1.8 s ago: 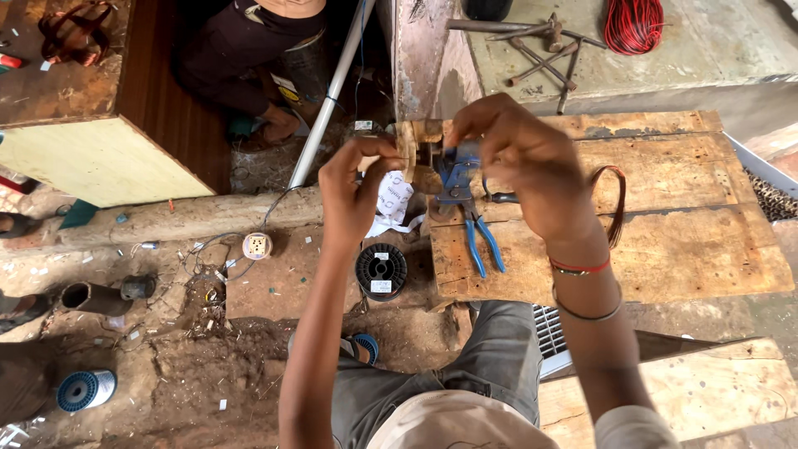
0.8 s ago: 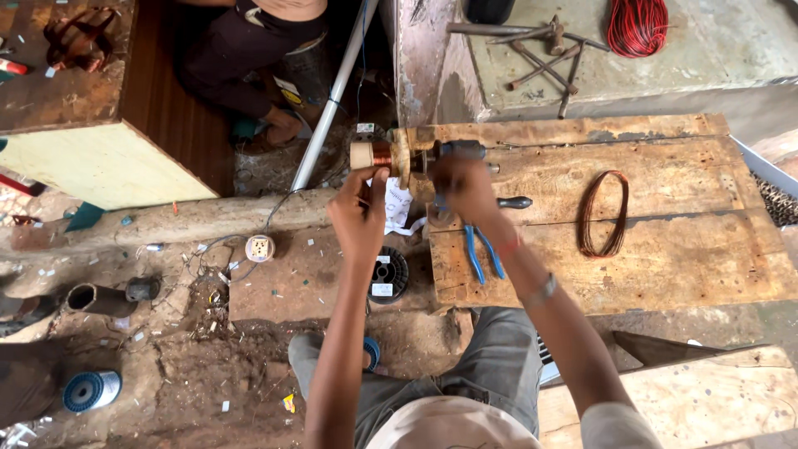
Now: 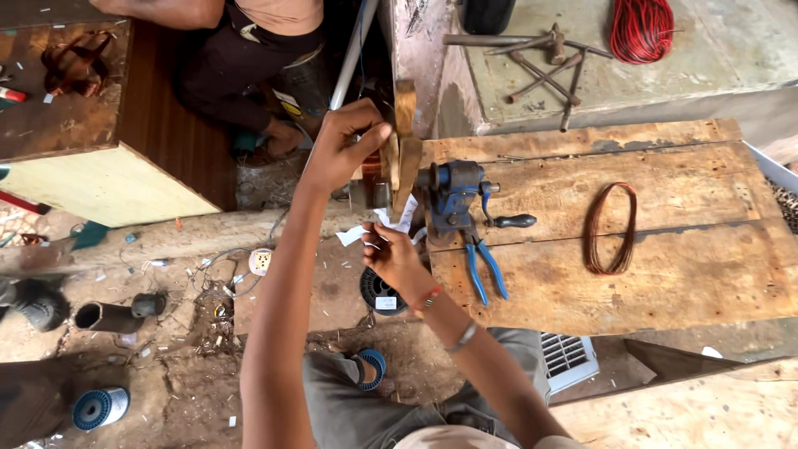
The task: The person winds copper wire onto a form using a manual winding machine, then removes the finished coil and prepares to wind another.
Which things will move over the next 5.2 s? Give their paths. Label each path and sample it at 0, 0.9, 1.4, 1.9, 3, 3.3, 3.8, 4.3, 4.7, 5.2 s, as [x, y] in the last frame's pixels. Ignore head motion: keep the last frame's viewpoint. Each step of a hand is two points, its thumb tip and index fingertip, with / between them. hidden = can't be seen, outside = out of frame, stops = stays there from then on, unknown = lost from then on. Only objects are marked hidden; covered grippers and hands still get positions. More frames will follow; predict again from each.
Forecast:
copper wire coil: [372, 177] [365, 178] [340, 181] [385, 299] [424, 336] [414, 323] [417, 340] [430, 347] [428, 330] [608, 232]
left hand: [389, 128]/[379, 136] [382, 98]/[361, 122] [313, 92]/[313, 122] [365, 269]/[373, 293] [409, 308]/[415, 299] [401, 301]/[412, 290] [405, 317]/[408, 311] [412, 322]/[412, 324] [362, 300]/[359, 281] [429, 338]/[423, 313]
right hand: [378, 226]/[368, 228] [376, 217]/[360, 216] [359, 218]/[353, 215] [395, 296]/[391, 297] [435, 282]/[435, 285] [432, 292]/[424, 281] [431, 309]/[434, 309] [433, 321]/[436, 334] [516, 357]/[505, 345] [587, 268]/[608, 251]

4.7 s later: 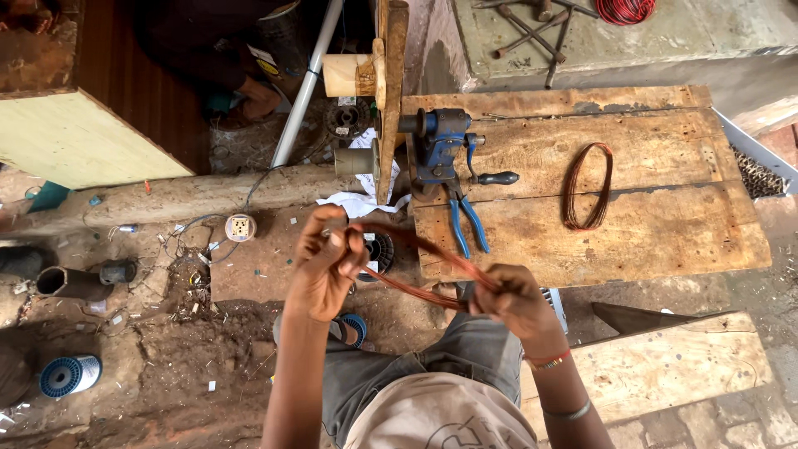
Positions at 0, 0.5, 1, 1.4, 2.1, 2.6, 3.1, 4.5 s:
winding machine crank with black handle: [497, 178] [497, 178] [491, 183] [495, 182] [497, 180] [496, 180] [497, 187] [491, 146]
copper wire coil: [418, 268] [585, 191] stops
left hand: [354, 236]/[351, 217] [415, 285]/[409, 264] [370, 287]/[369, 281] [408, 314]/[407, 313] [366, 152]/[372, 150] [367, 169]/[375, 170] [365, 249]/[379, 261] [374, 272]/[387, 291]
right hand: [499, 295]/[489, 286] [564, 225]/[584, 208] [468, 195]/[488, 172] [466, 198]/[485, 173] [477, 176]/[477, 177] [476, 174]/[476, 179] [474, 178]/[477, 185] [489, 150]/[489, 148]

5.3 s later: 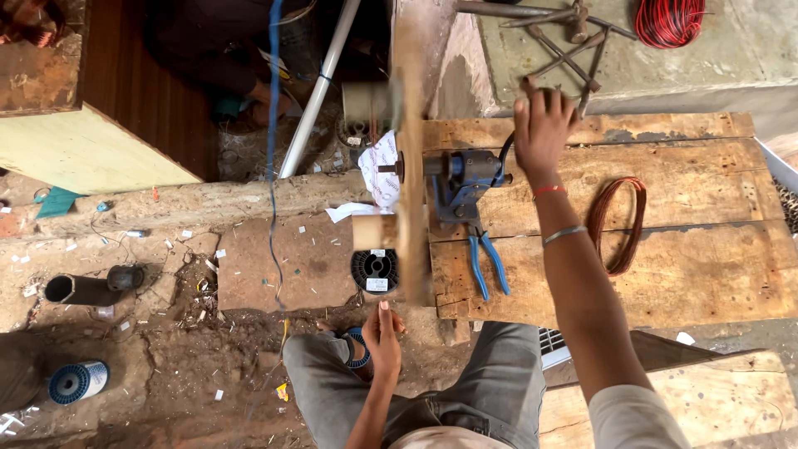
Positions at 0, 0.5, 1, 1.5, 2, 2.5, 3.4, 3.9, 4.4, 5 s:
wooden winding form: [403, 168] [396, 158] [394, 146] [406, 154] [405, 167] [400, 161] [402, 160] [397, 158] [405, 146] [405, 164]
winding machine crank with black handle: [534, 110] [512, 164] [526, 230] [573, 183] [530, 122] [508, 200] [545, 118] [508, 186] [559, 226] [524, 128]
copper wire coil: [375, 162] [371, 160] [373, 147] [381, 154] [379, 165] [375, 158] [377, 155] [372, 156] [379, 141] [377, 159]
right hand: [523, 100]/[525, 90] [494, 176]/[497, 156] [511, 235]/[511, 225] [564, 178]/[556, 168] [522, 127]/[518, 112] [504, 204]/[497, 197] [538, 127]/[535, 108] [499, 189]/[498, 179] [548, 224]/[544, 212] [515, 130]/[509, 120]

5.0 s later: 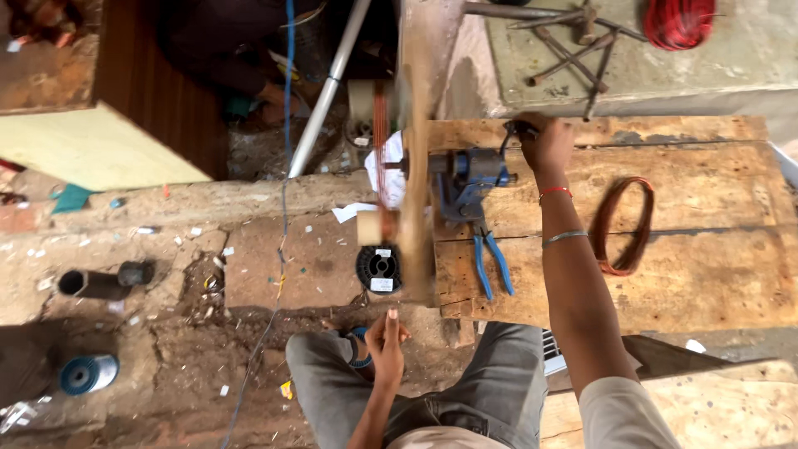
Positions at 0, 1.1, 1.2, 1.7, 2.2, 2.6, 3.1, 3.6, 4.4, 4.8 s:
wooden winding form: [409, 165] [400, 163] [407, 160] [405, 152] [407, 161] [406, 166] [401, 156] [401, 152] [405, 149] [402, 155]
winding machine crank with black handle: [529, 128] [554, 125] [545, 117] [510, 208] [571, 189] [529, 125] [525, 231] [570, 130] [526, 227] [579, 171]
copper wire coil: [380, 160] [382, 156] [380, 158] [377, 146] [378, 148] [381, 160] [377, 141] [371, 141] [375, 136] [372, 148]
right hand: [520, 130]/[514, 121] [544, 136]/[544, 117] [533, 127]/[534, 107] [509, 209]/[503, 200] [558, 187]/[556, 174] [517, 128]/[518, 112] [515, 232]/[512, 220] [549, 142]/[555, 117] [518, 232]/[513, 217] [558, 173]/[559, 160]

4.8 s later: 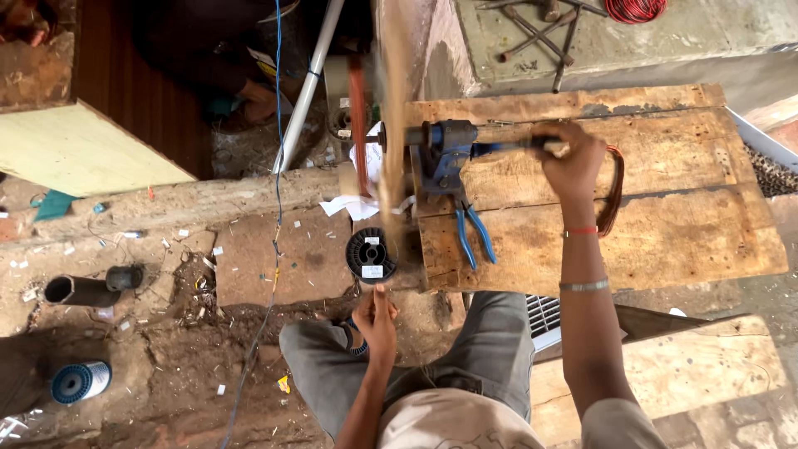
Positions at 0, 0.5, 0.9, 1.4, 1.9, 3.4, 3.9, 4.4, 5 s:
wooden winding form: [388, 135] [387, 145] [390, 132] [387, 137] [387, 138] [385, 143] [387, 116] [390, 150] [387, 128]
winding machine crank with black handle: [551, 141] [493, 119] [508, 201] [542, 112] [497, 132] [490, 171] [545, 168] [501, 105] [520, 201]
copper wire coil: [359, 128] [367, 136] [362, 120] [360, 131] [363, 128] [359, 138] [364, 110] [364, 153] [358, 123]
right hand: [533, 144]/[532, 131] [489, 124]/[489, 116] [503, 205]/[496, 195] [528, 119]/[529, 102] [487, 138]/[482, 127] [486, 172]/[479, 167] [534, 164]/[529, 158] [494, 111]/[488, 102] [513, 202]/[506, 199]

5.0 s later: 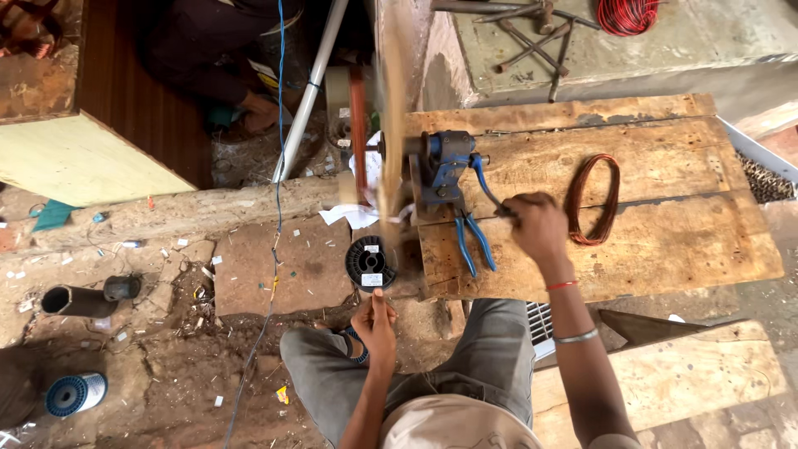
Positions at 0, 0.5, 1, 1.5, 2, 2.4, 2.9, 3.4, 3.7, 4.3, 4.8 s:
wooden winding form: [387, 140] [385, 150] [388, 158] [386, 152] [385, 143] [391, 147] [388, 129] [396, 140] [381, 146] [355, 148] hidden
winding machine crank with black handle: [517, 210] [514, 98] [489, 191] [540, 163] [488, 124] [497, 184] [493, 204] [512, 204] [512, 204] hidden hidden
left hand: [376, 294]/[388, 318] [378, 294]/[389, 318] [388, 293]/[398, 317] [380, 294]/[396, 314] [372, 270]/[390, 300] [378, 245]/[378, 276] [367, 223]/[375, 216] [387, 168]/[381, 138] [380, 159]/[377, 146] [351, 135]/[349, 127] [347, 147]/[352, 130]
right hand: [511, 211]/[504, 208] [509, 112]/[504, 95] [484, 191]/[480, 189] [529, 158]/[527, 150] [477, 128]/[477, 120] [489, 194]/[484, 180] [473, 180]/[467, 166] [433, 141]/[426, 136] [389, 114]/[385, 101] [362, 116]/[376, 125] [365, 129]/[373, 135]

